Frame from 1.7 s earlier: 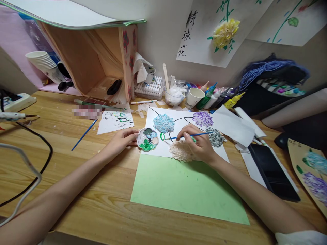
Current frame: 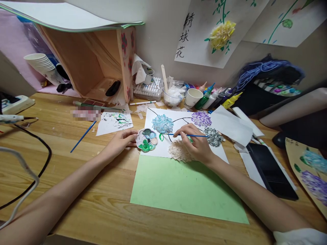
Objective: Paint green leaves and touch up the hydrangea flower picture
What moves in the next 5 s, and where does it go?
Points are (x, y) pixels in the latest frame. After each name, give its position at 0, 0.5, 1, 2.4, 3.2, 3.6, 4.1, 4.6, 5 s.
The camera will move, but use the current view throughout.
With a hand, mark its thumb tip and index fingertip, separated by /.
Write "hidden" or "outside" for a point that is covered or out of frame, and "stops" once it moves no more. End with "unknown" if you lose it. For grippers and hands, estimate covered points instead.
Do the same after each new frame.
blue paintbrush: (187, 135) (185, 135) (186, 136) (186, 136) (177, 151) (189, 137) (189, 138) (186, 139) (186, 138)
right hand: (181, 133)/(175, 138) (181, 133)/(175, 138) (182, 134)/(176, 139) (183, 133)/(176, 140) (173, 150)/(164, 152) (184, 133)/(179, 140) (183, 135)/(177, 141) stops

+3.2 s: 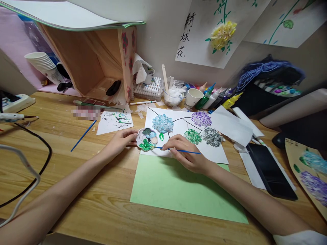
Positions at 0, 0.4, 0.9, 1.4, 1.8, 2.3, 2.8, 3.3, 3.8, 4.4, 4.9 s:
blue paintbrush: (177, 150) (190, 136) (190, 138) (186, 138) (187, 138) (174, 152) (185, 143) (185, 138) (188, 137) stops
right hand: (173, 149)/(164, 151) (185, 133)/(179, 140) (183, 134)/(177, 141) (183, 136)/(177, 143) (183, 135)/(176, 142) (169, 153)/(161, 153) (180, 142)/(171, 145) (181, 136)/(174, 141) stops

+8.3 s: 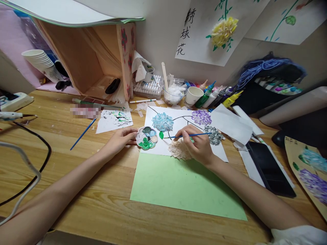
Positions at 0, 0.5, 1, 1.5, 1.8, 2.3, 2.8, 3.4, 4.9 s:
blue paintbrush: (188, 135) (188, 132) (185, 133) (187, 135) (183, 136) (186, 136) (184, 135) (185, 135) (169, 159)
right hand: (183, 132)/(176, 139) (182, 130)/(176, 136) (181, 131)/(175, 137) (180, 132)/(173, 136) (178, 135)/(170, 137) (181, 133)/(174, 137) (179, 134)/(171, 137) (182, 132)/(174, 139) (166, 157)/(156, 152)

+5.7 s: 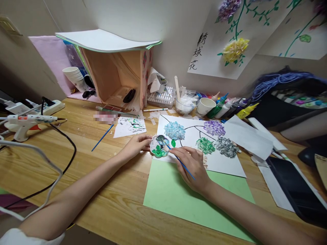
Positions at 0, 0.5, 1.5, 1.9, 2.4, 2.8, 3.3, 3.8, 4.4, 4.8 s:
blue paintbrush: (179, 160) (180, 160) (204, 159) (194, 157) (185, 156) (202, 154) (197, 153) (197, 154) (200, 158) (201, 158)
right hand: (178, 158)/(169, 152) (179, 158)/(170, 151) (199, 157)/(191, 154) (193, 156)/(187, 155) (185, 155)/(178, 153) (200, 153)/(193, 152) (194, 151)/(188, 152) (195, 151)/(189, 152) (198, 155)/(193, 157) (199, 155)/(193, 157)

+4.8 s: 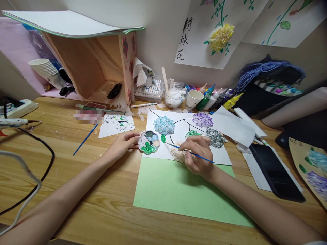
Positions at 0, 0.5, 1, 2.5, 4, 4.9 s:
blue paintbrush: (189, 152) (194, 149) (230, 152) (184, 174) (189, 172) (245, 151)
flower-shaped paint palette: (149, 142) (149, 142) (147, 142) (152, 148) (152, 148) (122, 139)
left hand: (144, 137)/(143, 136) (144, 137)/(142, 137) (141, 135)/(141, 136) (145, 143)/(144, 141) (146, 143)/(143, 141) (118, 134)/(116, 133)
right hand: (187, 150)/(181, 152) (191, 147)/(182, 145) (223, 151)/(218, 148) (186, 175)/(178, 177) (192, 171)/(182, 171) (245, 148)/(233, 146)

